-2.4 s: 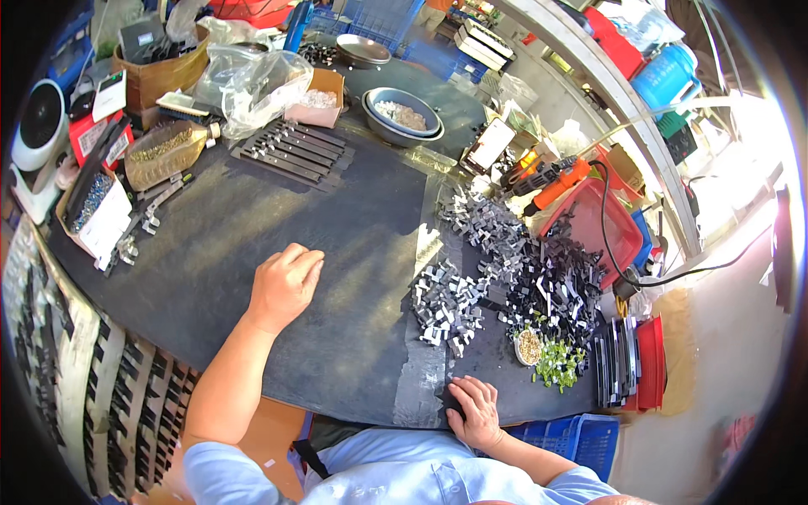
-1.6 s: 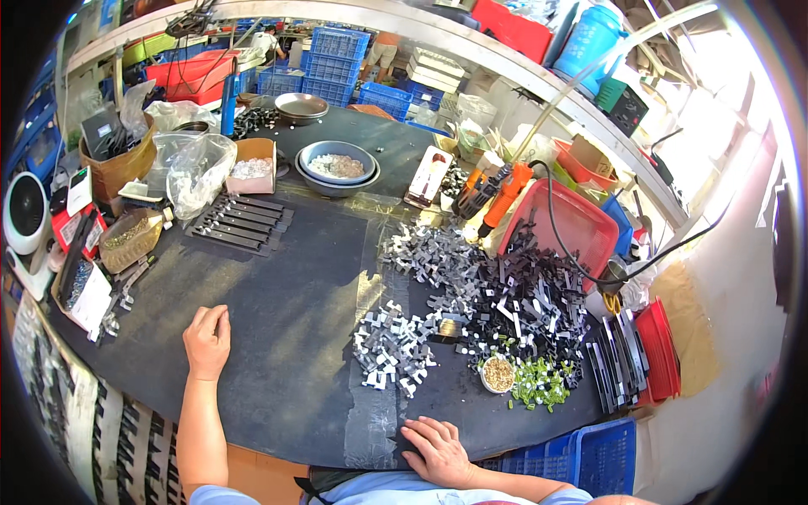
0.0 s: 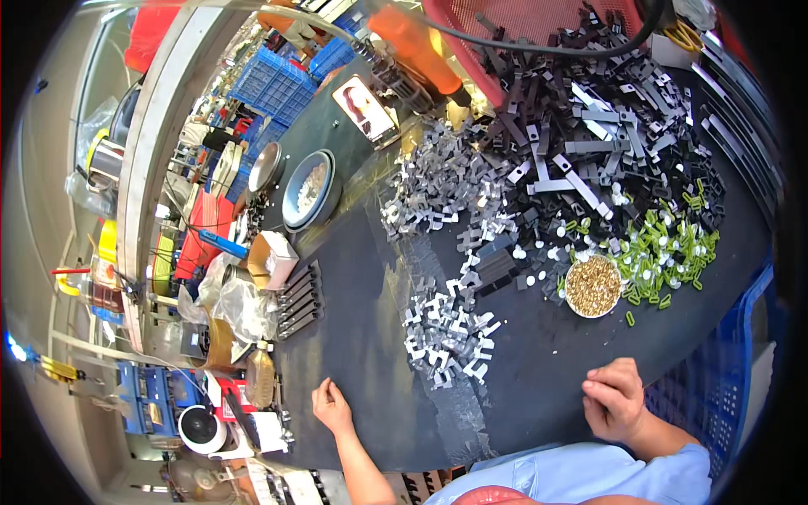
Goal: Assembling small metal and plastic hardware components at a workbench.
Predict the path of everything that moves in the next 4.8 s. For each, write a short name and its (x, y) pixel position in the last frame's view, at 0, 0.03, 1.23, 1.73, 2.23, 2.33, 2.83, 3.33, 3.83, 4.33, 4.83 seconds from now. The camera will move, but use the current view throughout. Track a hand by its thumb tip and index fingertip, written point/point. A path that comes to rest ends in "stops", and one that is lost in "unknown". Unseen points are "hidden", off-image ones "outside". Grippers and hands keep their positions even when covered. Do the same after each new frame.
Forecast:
bunch of gray metal brackets: hidden hidden hidden hidden hidden hidden hidden hidden (400, 213) (420, 198) (412, 270)
left hand: (330, 385)/(328, 380) (329, 385)/(327, 381) (331, 383)/(328, 379) (333, 386)/(330, 381) (339, 385)/(334, 381) (340, 383)/(335, 379) (343, 387)/(340, 383) (378, 378)/(371, 366) (440, 326)/(414, 290) (426, 180)/(407, 160) (406, 256)/(395, 240)
right hand: (586, 395)/(585, 387) (585, 397)/(584, 389) (589, 382)/(582, 372) (590, 377)/(583, 368) (590, 370)/(582, 362) (589, 368)/(581, 360) (589, 379)/(581, 371) (589, 375)/(579, 365) (572, 405)/(563, 396) (564, 406)/(556, 399) (564, 406)/(554, 401)

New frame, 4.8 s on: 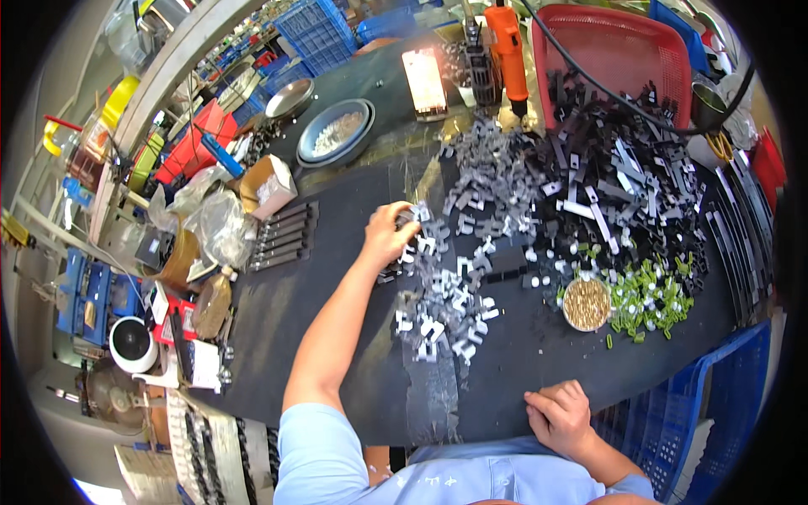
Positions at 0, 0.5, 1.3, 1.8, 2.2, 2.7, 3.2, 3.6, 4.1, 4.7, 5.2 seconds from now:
small gray metal bracket: hidden hidden hidden (392, 300) (432, 348) (493, 405) (495, 424) (486, 416) (497, 418) (497, 414) (517, 406)
small black plastic piece: hidden hidden hidden hidden hidden (551, 386) (503, 418) (516, 399) (530, 374) (546, 344) hidden
left hand: (415, 225)/(408, 207) (396, 267)/(396, 255) (411, 301)/(403, 279) (393, 313)/(392, 296) (426, 356)/(427, 338) (487, 416)/(496, 396) (501, 435)/(509, 398) (487, 425)/(492, 408) (493, 427)/(498, 412) (489, 421)/(497, 407) (511, 412)/(519, 399)
right hand: (532, 407)/(529, 398) (564, 284)/(561, 271) (566, 255)/(567, 246) (561, 243)/(558, 237) (565, 322)/(566, 316) (564, 398)/(557, 397) (516, 431)/(511, 430) (523, 409)/(530, 363) (527, 403)/(533, 356) (560, 356)/(555, 344) (547, 349)/(544, 343)

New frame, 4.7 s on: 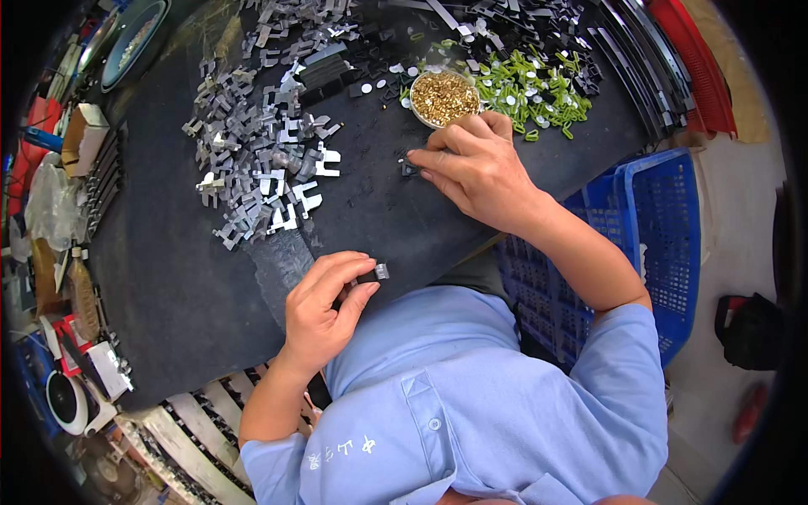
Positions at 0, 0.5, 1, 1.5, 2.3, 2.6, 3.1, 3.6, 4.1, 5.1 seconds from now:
small gray metal bracket: (376, 273) (398, 254) (410, 244) (391, 261) (384, 263) (388, 272) (386, 259) (395, 264) (400, 260) (395, 268)
small black plastic piece: (407, 165) hidden hidden hidden (398, 203) hidden hidden hidden hidden hidden
left hand: (371, 286)/(371, 264) (393, 266)/(395, 245) (410, 252)/(409, 233) (391, 272)/(384, 254) (381, 274)/(380, 253) (383, 284)/(379, 264) (384, 272)/(379, 254) (396, 274)/(386, 262) (404, 276)/(397, 266) (405, 283)/(399, 253)
right hand: (431, 176)/(418, 161) (413, 174)/(404, 166) (427, 181)/(415, 167) (464, 149)/(459, 134) (414, 209)/(409, 201) (424, 240)/(413, 231) (404, 184)/(408, 179) (415, 251)/(413, 249) (425, 261)/(425, 252) (413, 274)/(410, 253)

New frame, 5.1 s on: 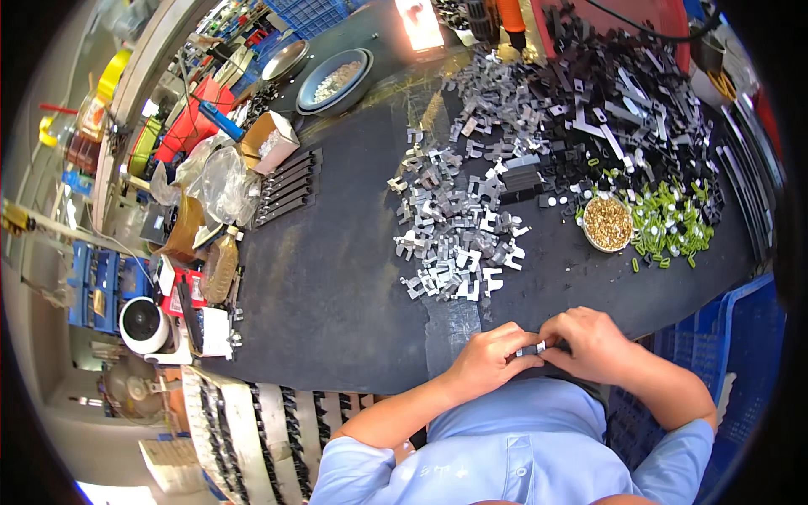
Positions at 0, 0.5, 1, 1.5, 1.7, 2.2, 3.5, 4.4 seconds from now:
small gray metal bracket: (533, 348) (532, 336) (551, 345) (536, 343) (534, 338) (553, 326) (529, 323) (552, 336)
left hand: (536, 363)/(539, 337) (539, 351)/(543, 335) (557, 357)/(564, 335) (539, 358)/(546, 333) (538, 353)/(543, 329) (545, 331)/(548, 309) (511, 323)/(517, 308) (534, 341)/(547, 321)
right hand: (545, 357)/(549, 339) (619, 218)/(620, 213) (607, 233)/(613, 235) (609, 238)/(614, 238) (608, 234)/(616, 237) (601, 198)/(600, 193) (582, 296)/(584, 289) (559, 327)/(561, 319)

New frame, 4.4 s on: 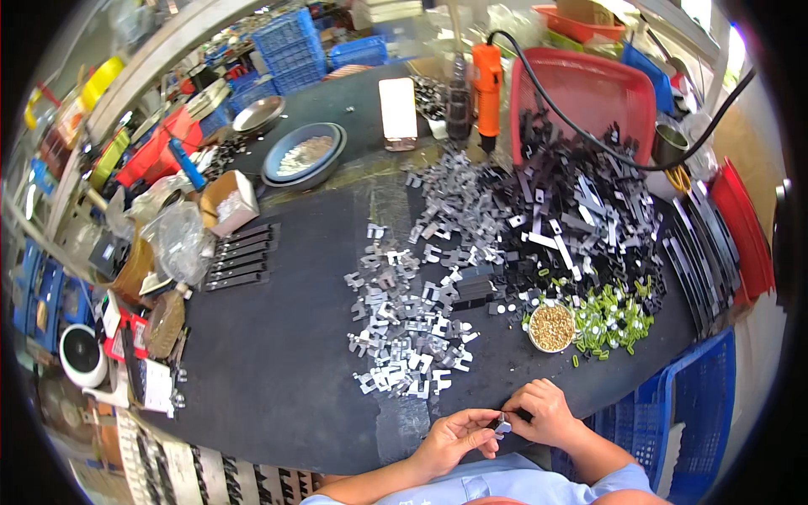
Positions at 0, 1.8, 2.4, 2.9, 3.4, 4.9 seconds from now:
small gray metal bracket: (501, 427) (480, 399) (490, 409) (479, 407) (465, 423) (481, 436)
left hand: (485, 433)/(497, 414) (467, 409)/(481, 393) (478, 414)/(489, 399) (459, 413)/(474, 397) (449, 427)/(459, 410) (477, 438)/(482, 426)
right hand: (507, 418)/(510, 412) (488, 408)/(488, 400) (496, 416)/(488, 410) (498, 412)/(494, 406) (516, 415)/(514, 410) (543, 410)/(533, 386)

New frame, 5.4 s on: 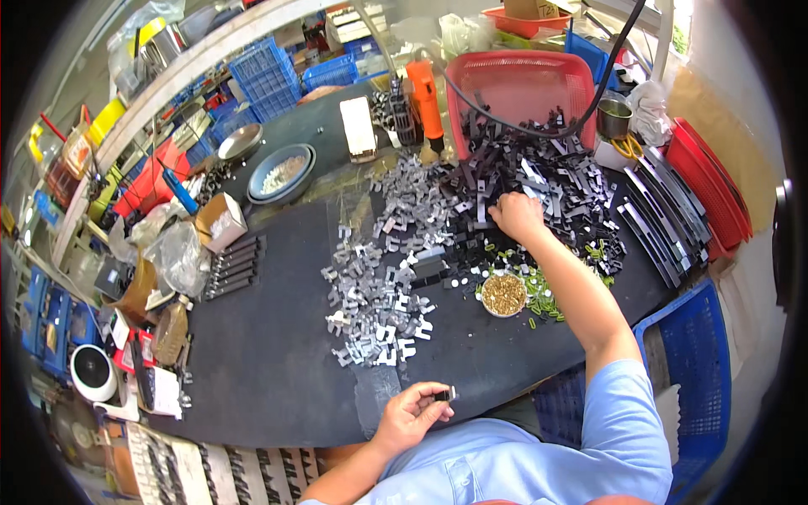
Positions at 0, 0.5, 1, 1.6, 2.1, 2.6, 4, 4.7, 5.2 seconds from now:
small gray metal bracket: (446, 395) (425, 361) (426, 375) (448, 390) (483, 388) (518, 351) (503, 381) (467, 417) (397, 400)
long flat metal strip with hole: hidden (451, 371) (442, 380) (458, 389) (525, 392) (545, 364) (533, 391) (510, 416) (445, 383)
left hand: (442, 405)/(446, 391) (423, 369)/(423, 350) (424, 384)/(430, 365) (449, 394)/(452, 382) (482, 395)/(487, 383) (514, 357)/(521, 345) (497, 388)/(508, 375) (464, 425)/(474, 412) (402, 403)/(401, 390)
right hand: (489, 212)/(503, 209) (455, 377)/(451, 352) (448, 389)/(443, 365) (461, 400)/(466, 385) (557, 320)/(554, 308) (551, 325)/(551, 318) (547, 235)/(546, 220) (525, 355)/(520, 344) (523, 370)/(511, 362)

